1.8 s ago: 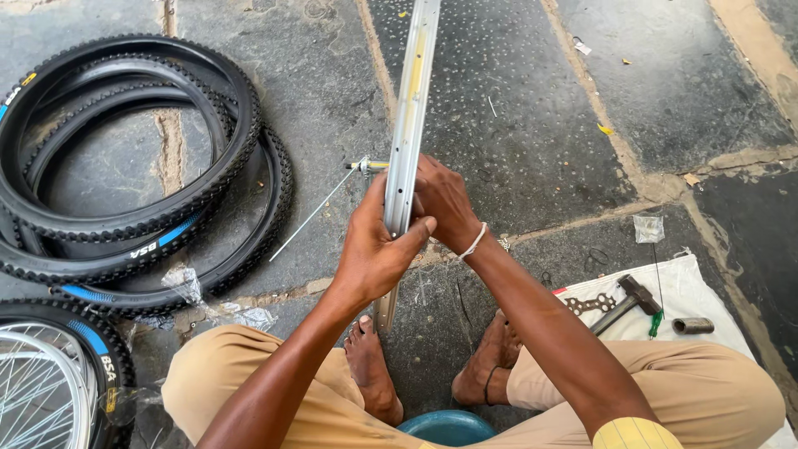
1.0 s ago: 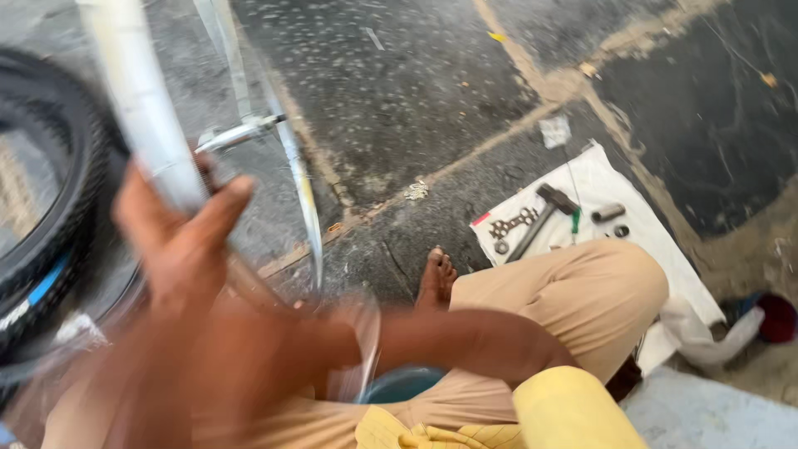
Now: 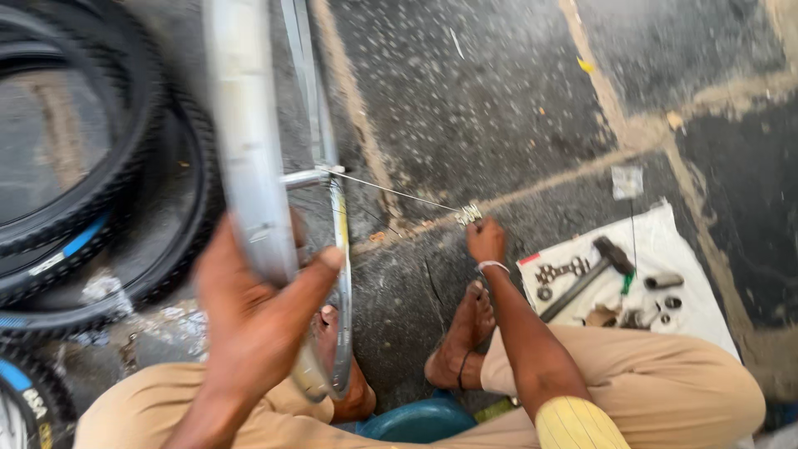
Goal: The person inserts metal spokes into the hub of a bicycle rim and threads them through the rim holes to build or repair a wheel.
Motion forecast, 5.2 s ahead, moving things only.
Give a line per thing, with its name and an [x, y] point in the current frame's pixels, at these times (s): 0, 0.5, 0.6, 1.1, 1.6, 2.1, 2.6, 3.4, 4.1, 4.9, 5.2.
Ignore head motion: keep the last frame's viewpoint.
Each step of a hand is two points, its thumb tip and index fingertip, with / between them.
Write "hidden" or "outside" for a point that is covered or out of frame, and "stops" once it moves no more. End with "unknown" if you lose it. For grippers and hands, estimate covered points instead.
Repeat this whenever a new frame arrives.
silver bicycle rim with hub and spokes: [284, 175] [324, 218] [326, 224] [314, 215] [305, 216] [311, 216] [285, 269] [296, 218] [307, 206] [321, 211] [325, 207]
thin metal spoke: hidden [203, 311] [201, 314] [192, 304] [190, 302] [195, 302] [164, 401] [144, 248] [187, 227] [242, 200] [242, 187]
small silver spoke nipple: hidden [363, 229] [349, 269] [357, 269] [381, 244] [374, 265] hidden hidden hidden hidden hidden
left hand: [336, 251]/[301, 226] [391, 269]/[366, 214] [399, 274]/[378, 218] [414, 282]/[390, 216] [418, 282]/[389, 219] [426, 286]/[394, 219] [312, 240]/[315, 215] [217, 203]/[225, 214] [202, 127]/[187, 125] [234, 231]/[225, 232] [222, 213]/[227, 207]
right hand: [472, 222]/[479, 224] [389, 214]/[370, 208] [365, 255]/[337, 254] [382, 271]/[358, 263] [396, 264]/[403, 235] [400, 300]/[399, 261] [239, 144]/[247, 115] [205, 103]/[223, 106] [230, 70]/[243, 84] [233, 74]/[250, 85] [229, 81]/[245, 85]

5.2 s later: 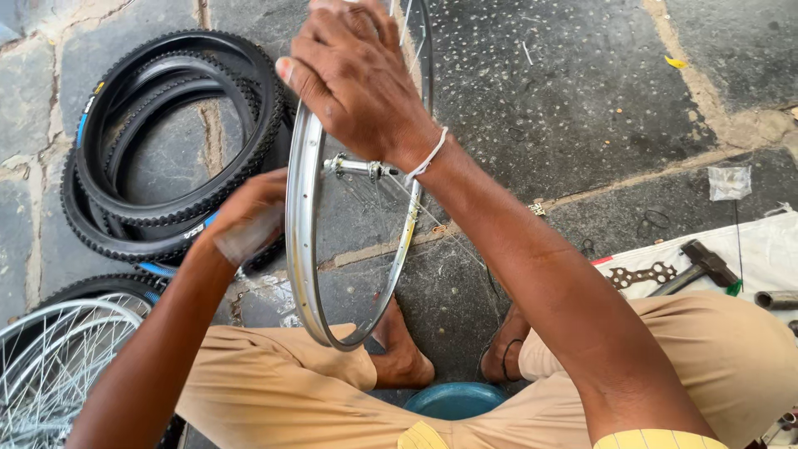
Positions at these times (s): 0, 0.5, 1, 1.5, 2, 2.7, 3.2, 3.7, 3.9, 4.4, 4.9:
silver bicycle rim with hub and spokes: [359, 168] [336, 175] [350, 173] [341, 174] [338, 171] [331, 191] [329, 161] [336, 170] [337, 173] [321, 183] [325, 184]
thin metal spoke: [321, 167] [314, 139] [303, 98] hidden hidden hidden hidden [245, 176] [239, 182] [228, 190] [232, 194]
thin metal spoke: hidden [410, 231] [388, 198] [382, 207] [377, 217] hidden hidden hidden hidden hidden hidden
small silver spoke nipple: hidden hidden hidden hidden hidden hidden hidden hidden [397, 184] [338, 221] [329, 220]
left hand: [301, 182]/[305, 179] [326, 97]/[320, 100] [370, 256]/[342, 226] [364, 266]/[334, 219] [363, 262]/[333, 216] [350, 255]/[323, 219] [359, 234]/[331, 225] [378, 235]/[358, 216] [386, 236]/[368, 213] [383, 243]/[359, 210] [385, 242]/[361, 214]
right hand: [282, 69]/[301, 75] [265, 89]/[280, 81] [396, 202]/[397, 204] [389, 209]/[394, 202] [395, 192]/[402, 193] [471, 180]/[475, 170] [532, 230]/[540, 225] [537, 142]/[534, 133] [406, 172]/[402, 160] [348, 227]/[329, 194] [336, 230]/[333, 213]

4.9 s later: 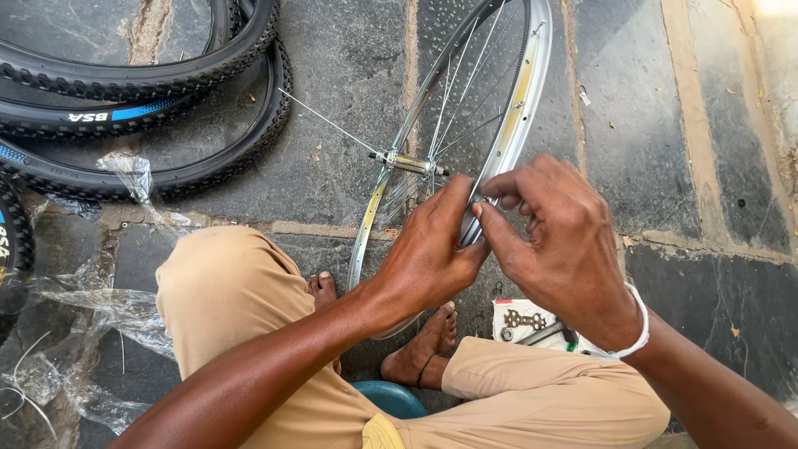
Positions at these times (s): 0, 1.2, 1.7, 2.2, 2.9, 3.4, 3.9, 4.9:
silver bicycle rim with hub and spokes: [446, 162] [440, 159] [439, 165] [446, 164] [425, 152] [470, 144] [454, 134] [470, 160]
thin metal spoke: [328, 122] [391, 109] [422, 140] [428, 137] [406, 139] [430, 103] [412, 86] [369, 118]
left hand: [488, 237]/[475, 205] [391, 203]/[393, 169] [365, 208]/[363, 180] [371, 211]/[365, 179] [389, 291]/[366, 217] [462, 228]/[456, 186] [452, 235]/[430, 196] [487, 244]/[483, 210]
right hand: [483, 211]/[488, 196] [407, 203]/[373, 187] [375, 214]/[349, 203] [392, 215]/[363, 204] [454, 166]/[445, 148] [467, 270]/[470, 271] [456, 263]/[459, 260] [496, 219]/[500, 187]

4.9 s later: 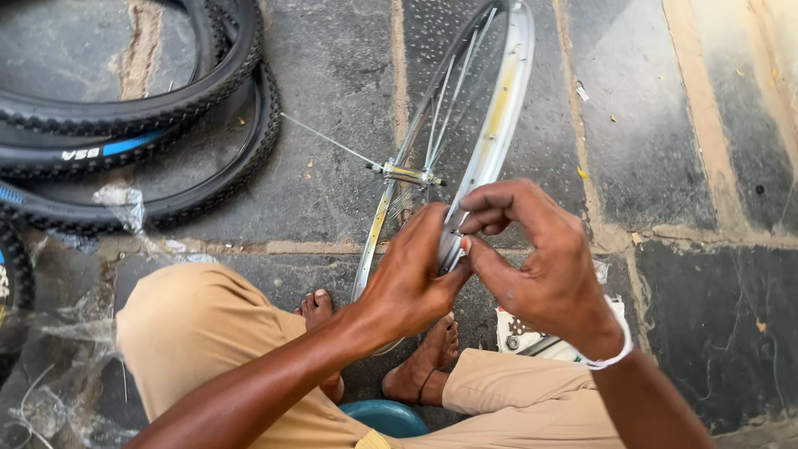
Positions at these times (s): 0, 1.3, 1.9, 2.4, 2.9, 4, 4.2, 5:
silver bicycle rim with hub and spokes: [443, 172] [442, 205] [422, 195] [436, 199] [451, 197] [452, 203] [452, 204] [458, 156]
small silver spoke nipple: [458, 232] hidden [370, 245] [379, 239] hidden hidden hidden hidden
left hand: [468, 262]/[461, 226] [379, 234]/[376, 241] [363, 254]/[366, 235] [366, 253]/[366, 238] [383, 232]/[379, 200] [379, 245]/[368, 204] [380, 240]/[370, 202] [450, 243]/[426, 199]
right hand: [468, 238]/[468, 203] [390, 225]/[360, 241] [383, 227]/[366, 250] [381, 220]/[362, 244] [386, 236]/[348, 221] [374, 230]/[332, 233] [378, 244]/[358, 224] [421, 219]/[417, 198]

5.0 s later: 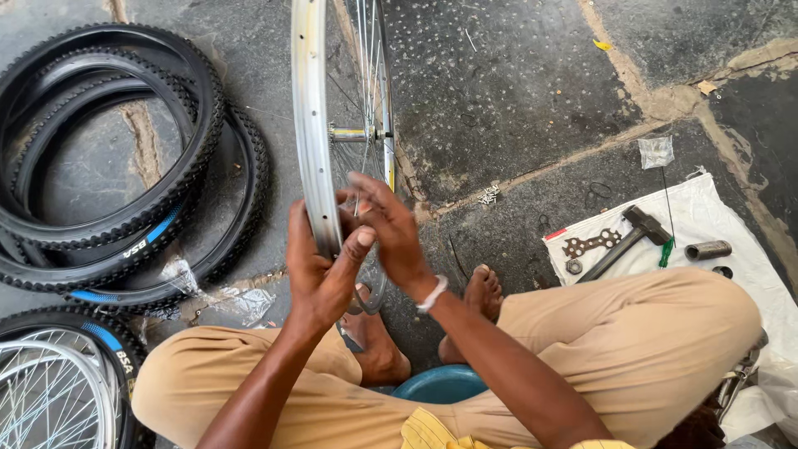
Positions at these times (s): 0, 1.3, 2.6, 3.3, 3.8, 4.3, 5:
silver bicycle rim with hub and spokes: [345, 137] [339, 128] [342, 130] [330, 135] [329, 130] [343, 139] [337, 149]
thin metal spoke: hidden [361, 191] [369, 188] [365, 195] [380, 176] hidden hidden
left hand: [372, 233]/[339, 195] [370, 232]/[338, 216] [378, 234]/[346, 213] [373, 236]/[342, 224] [366, 233]/[335, 216] [372, 234]/[347, 190] [366, 228]/[343, 203]
right hand: [370, 206]/[362, 184] [371, 158]/[384, 157] [387, 167]/[384, 169] [368, 174]/[381, 167] [375, 174]/[377, 171] [346, 182]/[343, 181] [510, 173]/[516, 174]

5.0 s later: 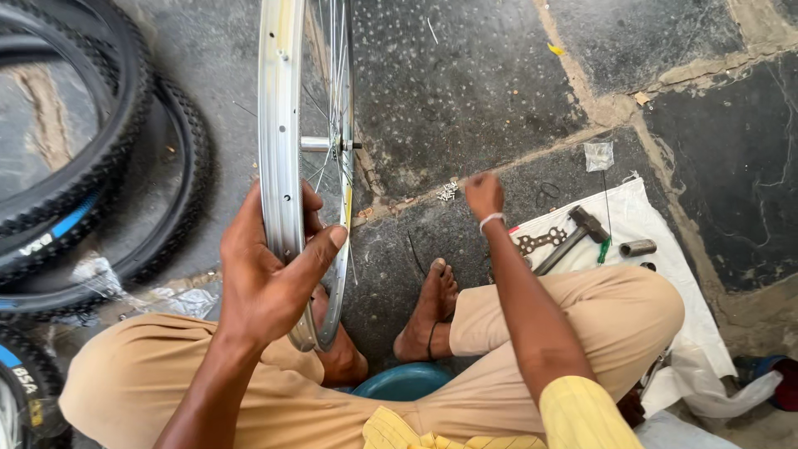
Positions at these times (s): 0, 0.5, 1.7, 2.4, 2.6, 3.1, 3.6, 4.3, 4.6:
silver bicycle rim with hub and spokes: [305, 147] [308, 122] [310, 157] [294, 155] [305, 146] [336, 144] [338, 140] [334, 109] [325, 94]
left hand: [337, 232]/[311, 206] [361, 248]/[338, 209] [390, 244]/[376, 195] [283, 223]/[285, 197] [254, 242]/[249, 203] [240, 251]/[235, 215] [244, 254]/[245, 220] [343, 203]/[310, 177] [345, 185]/[305, 163]
right hand: [463, 175]/[468, 176] [454, 192]/[462, 188] [358, 220]/[349, 198] [311, 197]/[289, 197] [285, 222]/[250, 219] [299, 240]/[273, 235] [296, 244]/[270, 235] [423, 95]/[419, 94] [464, 195]/[471, 190]

